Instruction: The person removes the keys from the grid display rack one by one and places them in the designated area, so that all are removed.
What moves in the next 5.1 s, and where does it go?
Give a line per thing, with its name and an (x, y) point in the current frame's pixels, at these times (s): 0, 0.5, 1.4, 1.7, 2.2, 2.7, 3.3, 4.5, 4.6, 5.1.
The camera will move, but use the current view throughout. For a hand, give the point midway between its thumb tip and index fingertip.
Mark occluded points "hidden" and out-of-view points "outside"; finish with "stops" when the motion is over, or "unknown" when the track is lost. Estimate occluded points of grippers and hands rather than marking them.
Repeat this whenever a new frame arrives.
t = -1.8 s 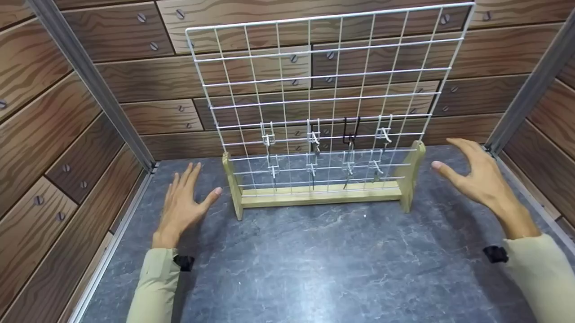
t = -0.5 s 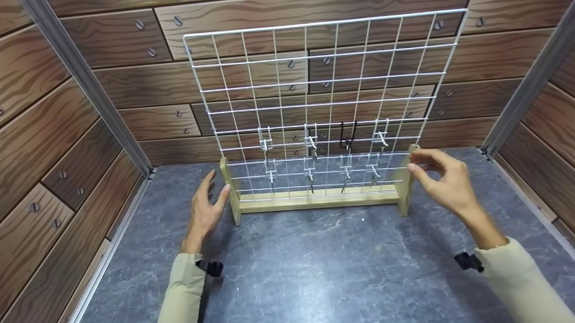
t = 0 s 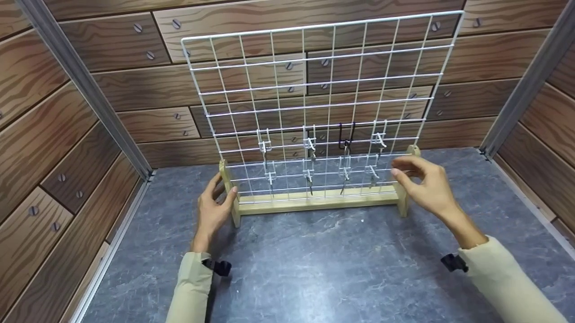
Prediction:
silver key on a ring: (370, 183) (370, 183) (372, 182) (373, 182) (378, 184) (381, 187) (374, 190) (347, 199) (346, 199) (337, 205)
right hand: (398, 171) (388, 175) (382, 180) (383, 180) (387, 180) (390, 183) (382, 188) (358, 196) (357, 197) (347, 200)

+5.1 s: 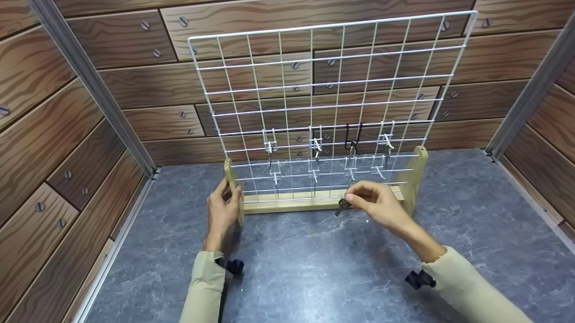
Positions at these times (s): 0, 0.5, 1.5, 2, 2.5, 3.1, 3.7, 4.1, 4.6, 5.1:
silver key on a ring: (342, 205) (333, 211) (316, 228) (307, 241) (300, 243) stops
right hand: (352, 200) (343, 204) (323, 222) (313, 234) (309, 235) (311, 234) (313, 235) (314, 236) (313, 235) (318, 228)

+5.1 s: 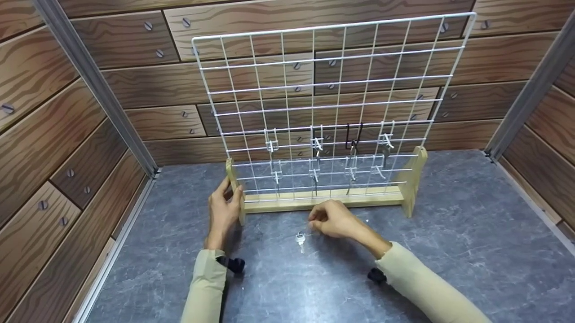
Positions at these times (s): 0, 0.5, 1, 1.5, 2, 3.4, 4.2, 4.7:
right hand: (319, 227) (328, 221) (340, 212) (356, 197) (360, 189) stops

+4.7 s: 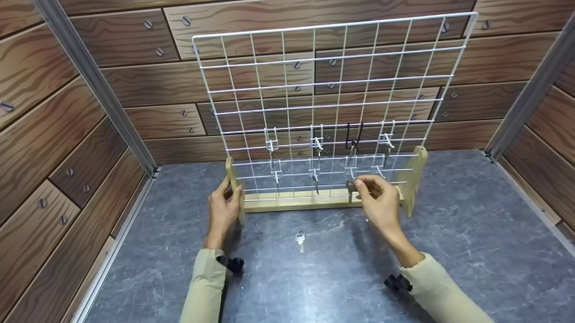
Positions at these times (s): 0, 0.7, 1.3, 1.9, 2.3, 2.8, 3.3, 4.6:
silver key on a ring: (350, 189) (340, 199) (330, 206) (320, 212) (316, 218) (312, 227) (310, 236) (309, 240)
right hand: (363, 185) (353, 193) (342, 200) (333, 207) (328, 212) (322, 221) (321, 229) (319, 233)

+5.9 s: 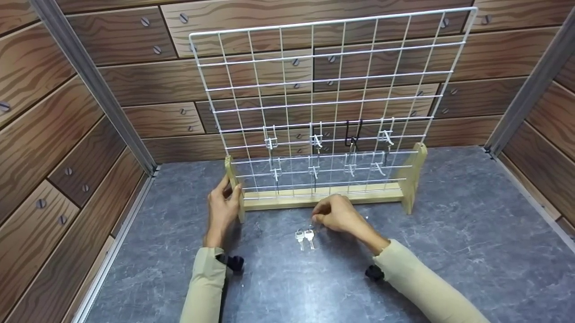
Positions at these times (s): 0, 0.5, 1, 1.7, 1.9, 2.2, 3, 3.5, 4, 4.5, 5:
right hand: (321, 221) (324, 206) (326, 196) (325, 187) (325, 185) (325, 182) (325, 179) (326, 179) (326, 180) (328, 183) (330, 192)

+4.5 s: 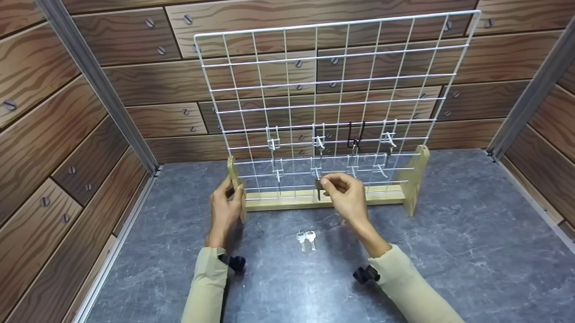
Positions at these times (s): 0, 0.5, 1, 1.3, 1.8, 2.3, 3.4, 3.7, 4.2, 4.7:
silver key on a ring: (318, 188) (319, 196) (321, 208) (321, 213) (320, 222) (320, 230) (321, 239) stops
right hand: (330, 184) (332, 193) (333, 204) (333, 208) (331, 217) (331, 224) (332, 230) stops

